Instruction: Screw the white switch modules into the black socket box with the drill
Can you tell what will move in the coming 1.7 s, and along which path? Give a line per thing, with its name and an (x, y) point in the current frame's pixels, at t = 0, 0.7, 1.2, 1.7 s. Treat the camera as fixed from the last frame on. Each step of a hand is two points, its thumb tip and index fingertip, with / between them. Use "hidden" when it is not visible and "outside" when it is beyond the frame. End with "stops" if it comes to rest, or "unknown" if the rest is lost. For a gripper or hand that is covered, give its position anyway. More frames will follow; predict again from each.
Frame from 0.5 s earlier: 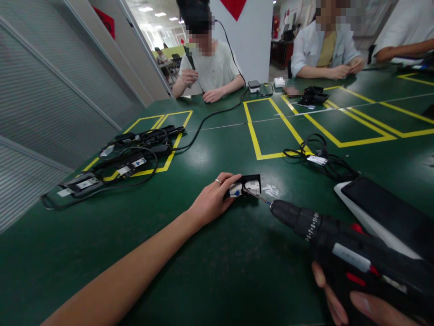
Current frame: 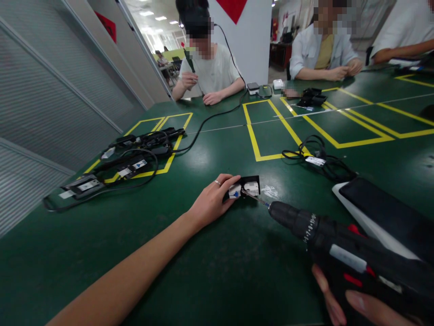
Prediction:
left hand: (234, 196)/(241, 176) (243, 206)/(259, 181) (388, 211)/(386, 205) (378, 194)/(379, 203)

